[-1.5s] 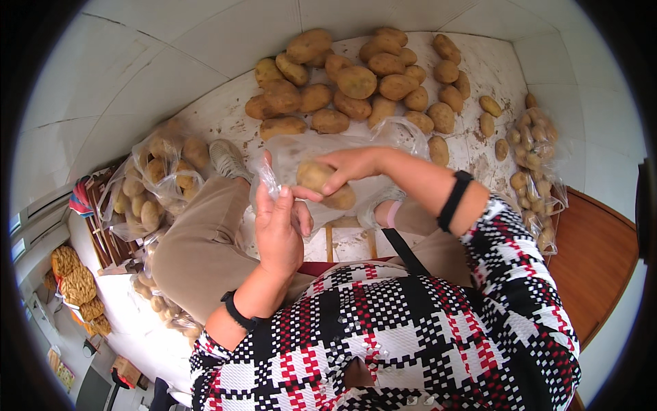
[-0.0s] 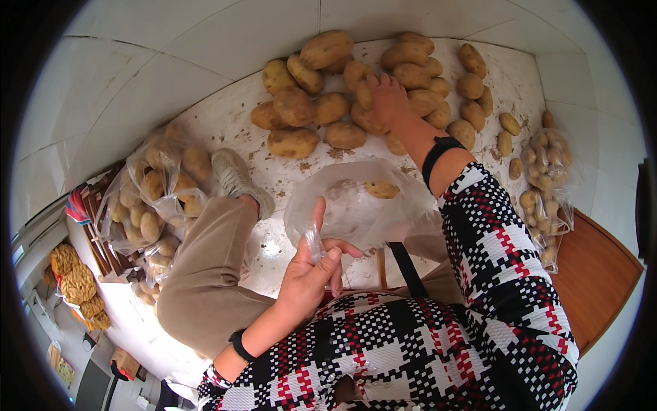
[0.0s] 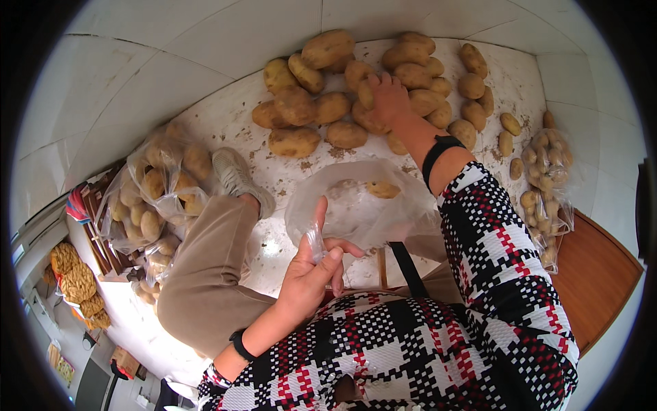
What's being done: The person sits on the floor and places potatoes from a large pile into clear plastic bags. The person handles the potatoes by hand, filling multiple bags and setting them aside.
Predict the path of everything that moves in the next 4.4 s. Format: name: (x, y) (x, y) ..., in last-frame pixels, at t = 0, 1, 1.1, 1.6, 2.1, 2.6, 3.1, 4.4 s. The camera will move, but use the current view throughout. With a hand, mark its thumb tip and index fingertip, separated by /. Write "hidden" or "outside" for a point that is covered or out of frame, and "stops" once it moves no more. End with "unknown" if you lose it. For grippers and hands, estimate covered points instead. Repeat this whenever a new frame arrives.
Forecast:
clear plastic bag: (354, 203) (360, 221) (360, 215) (384, 221) (401, 204) (392, 187) (392, 193) (333, 234)
round yellowish potato: (370, 94) (347, 195) (344, 193) (355, 190) (355, 190) (355, 190) (355, 190) hidden
small oval potato: (459, 174) (459, 174) (459, 174) (459, 174) (454, 168) (477, 174) (513, 192) (513, 192)
medium oval potato: (439, 140) (439, 140) (439, 140) (439, 140) (439, 140) (439, 140) (437, 140) (349, 210)
left hand: (337, 249)/(318, 203) (343, 268)/(312, 211) (337, 268)/(309, 210) (359, 263)/(325, 200) (371, 249)/(332, 188) (367, 229)/(328, 179) (363, 228)/(332, 181) (342, 270)/(329, 217)
right hand: (372, 112)/(374, 78) (350, 204)/(342, 187) (353, 203)/(346, 189) (387, 221)/(380, 212) (450, 174)/(457, 167) (478, 167)/(481, 170) (436, 141)/(443, 129) (327, 199)/(334, 189)

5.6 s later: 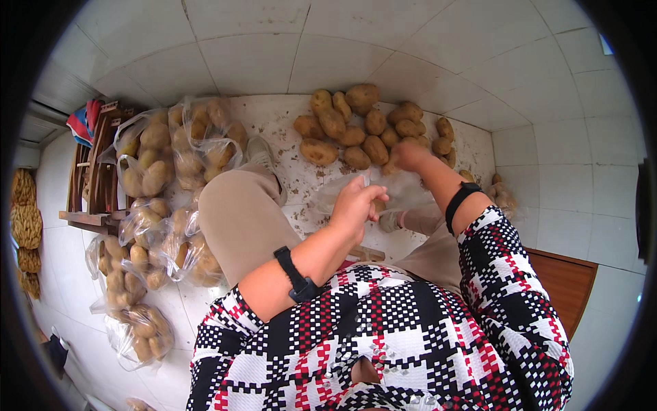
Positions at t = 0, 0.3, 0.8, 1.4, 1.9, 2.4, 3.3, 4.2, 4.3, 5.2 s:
clear plastic bag: (370, 193) (350, 173) (343, 154) (372, 162) (375, 168) (374, 159) (343, 150) (363, 164) (361, 166) (352, 180)
large round brown potato: (332, 122) (332, 122) (333, 127) (367, 172) (331, 183) (332, 179) hidden hidden hidden (335, 179)
large long blemished potato: (318, 151) (318, 151) (318, 151) (318, 151) (318, 151) (318, 151) (312, 153) (358, 168) (347, 184) hidden
left hand: (382, 188)/(374, 176) (368, 181)/(356, 166) (370, 178)/(357, 156) (347, 162)/(338, 158) (346, 166)/(338, 158) (357, 176)/(349, 163) (360, 181)/(351, 171) (345, 175)/(329, 161) (349, 177)/(334, 163) (352, 178)/(339, 164)
right hand: (396, 166)/(397, 155) (345, 134)/(353, 120) (323, 131)/(340, 114) (379, 168)/(348, 167) (332, 197)/(331, 193) (329, 189)/(330, 181) (317, 167)/(320, 149) (369, 165)/(343, 170) (350, 199)/(340, 192) (355, 173)/(358, 166)

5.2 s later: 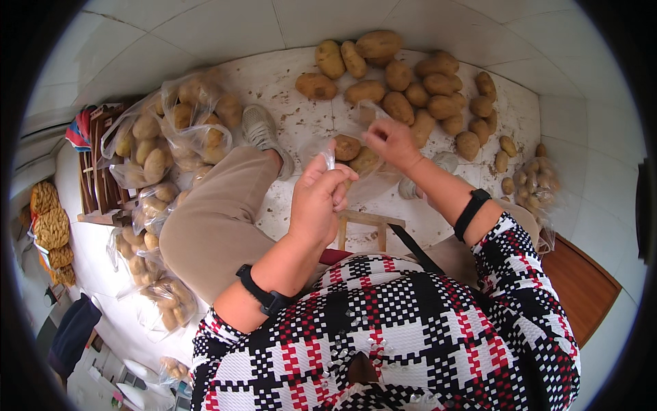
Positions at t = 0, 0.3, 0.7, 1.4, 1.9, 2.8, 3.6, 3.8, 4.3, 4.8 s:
clear plastic bag: (357, 159) (363, 157) (396, 177) (426, 157) (421, 148) (409, 162) (409, 158) (411, 161) (406, 146) (400, 148)
long tan potato: (443, 106) (443, 106) (443, 106) (443, 106) (438, 107) (374, 179) (386, 176) stops
long pale potato: (422, 127) (422, 127) (422, 127) (422, 127) (422, 127) (422, 127) (422, 127) (419, 129) (413, 132) (430, 115)
left hand: (344, 172)/(334, 145) (345, 171)/(336, 145) (338, 177)/(332, 151) (383, 170)/(368, 146) (384, 168)/(371, 141) (376, 165)/(360, 141) (369, 170)/(359, 147) (372, 172)/(360, 147) stops
right hand: (367, 144)/(371, 135) (377, 114)/(381, 115) (470, 165)/(465, 172) (462, 128)/(466, 116) (439, 113)/(440, 99) (392, 193)/(380, 166) (385, 180)/(384, 177) (409, 119)/(412, 119) (408, 125)/(419, 129) (430, 107)/(432, 106)

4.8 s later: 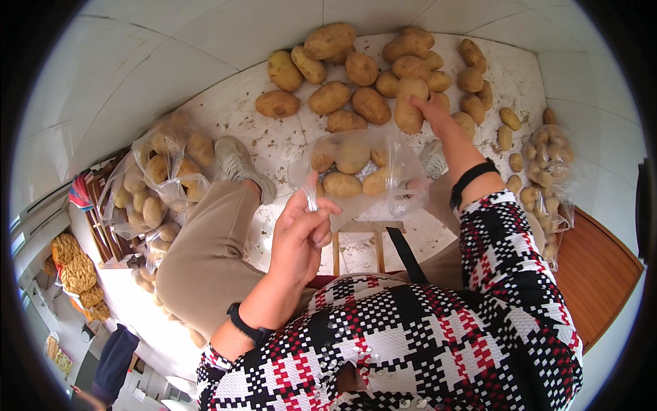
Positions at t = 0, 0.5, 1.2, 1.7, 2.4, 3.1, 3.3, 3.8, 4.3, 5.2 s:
clear plastic bag: (354, 173) (343, 188) (341, 185) (339, 164) (339, 176) (339, 192) (339, 196) (340, 184) (331, 192) (321, 174)
long pale potato: (410, 105) (349, 184) (334, 178) stops
plump brown potato: (360, 69) (360, 69) (360, 69) (358, 69) (359, 89) (374, 167) (374, 164) (363, 159) (363, 159) hidden
left hand: (322, 212)/(315, 175) (309, 210)/(308, 178) (320, 225)/(316, 188) (312, 234)/(311, 186) (313, 225)/(311, 184) (316, 226)/(316, 189) (313, 230)/(315, 193) (279, 239)/(288, 204) (290, 235)/(295, 194) (297, 230)/(302, 187)
right hand: (407, 96)/(412, 92) (348, 201)/(337, 177) (343, 167)/(345, 161) (353, 82)/(370, 64) (378, 70)/(360, 72) (367, 163)/(380, 151) (370, 162)/(381, 151) (393, 203)/(394, 187) (379, 107)/(390, 108) (378, 115)/(396, 113)

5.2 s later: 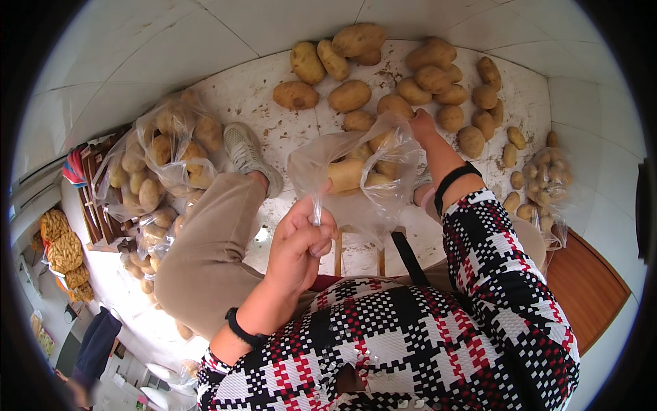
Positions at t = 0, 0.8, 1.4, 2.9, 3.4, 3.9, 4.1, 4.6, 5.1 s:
clear plastic bag: (354, 173) (346, 202) (346, 202) (332, 172) (338, 181) (337, 202) (334, 199) (326, 184) (320, 166)
oval brown potato: (395, 109) (352, 188) (377, 183) stops
oval brown potato: (359, 121) (359, 121) (359, 121) (356, 119) (363, 101) (341, 182) (344, 171) (341, 164) hidden
left hand: (326, 229)/(329, 184) (314, 199)/(319, 169) (315, 205)/(320, 175) (329, 245)/(333, 196) (323, 231)/(328, 189) (324, 224)/(328, 186) (327, 230)/(330, 192) (328, 242)/(336, 199) (332, 250)/(339, 194)
right hand: (395, 119)/(412, 119) (347, 195)/(346, 177) (393, 185)/(385, 166) (364, 133)/(364, 111) (373, 116)/(373, 87) (365, 175)/(356, 155) (361, 166)/(359, 154) (366, 102)/(367, 87) (357, 110)/(354, 89)

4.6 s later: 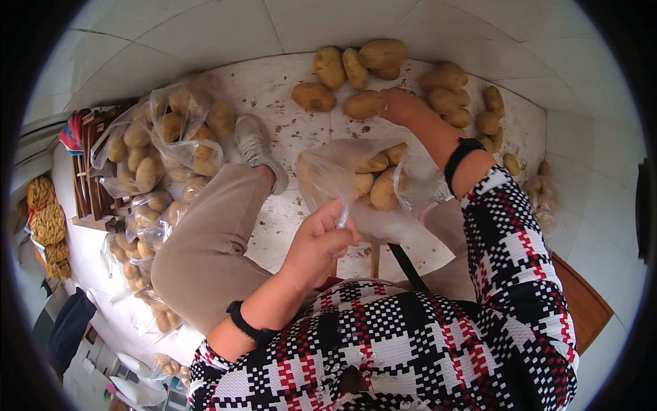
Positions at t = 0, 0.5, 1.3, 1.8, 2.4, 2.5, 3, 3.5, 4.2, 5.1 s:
clear plastic bag: (354, 180) (349, 162) (364, 199) (352, 189) (333, 168) (327, 164) (337, 166) (353, 199) (361, 185) (367, 156)
oval golden potato: (363, 105) (360, 108) (357, 185) (352, 192) (352, 192) (352, 192) (352, 192) (352, 192) hidden hidden
long orange-brown potato: (313, 97) (313, 97) (313, 97) (313, 97) (310, 97) (308, 97) (315, 98) (387, 173) (358, 185) (364, 173)
left hand: (352, 236)/(360, 196) (358, 244)/(364, 191) (335, 202)/(347, 179) (340, 215)/(349, 187) (345, 235)/(352, 194) (345, 239)/(352, 192) (346, 230)/(354, 198) (333, 202)/(341, 175) (336, 201)/(345, 175) (344, 227)/(350, 184)
right hand: (382, 112)/(385, 99) (370, 120)/(369, 100) (367, 199)/(357, 167) (354, 174)/(358, 168) (323, 105)/(321, 87) (316, 107)/(311, 84) (324, 110)/(322, 85) (389, 173)/(371, 141) (376, 180)/(365, 159) (387, 65)/(401, 42)

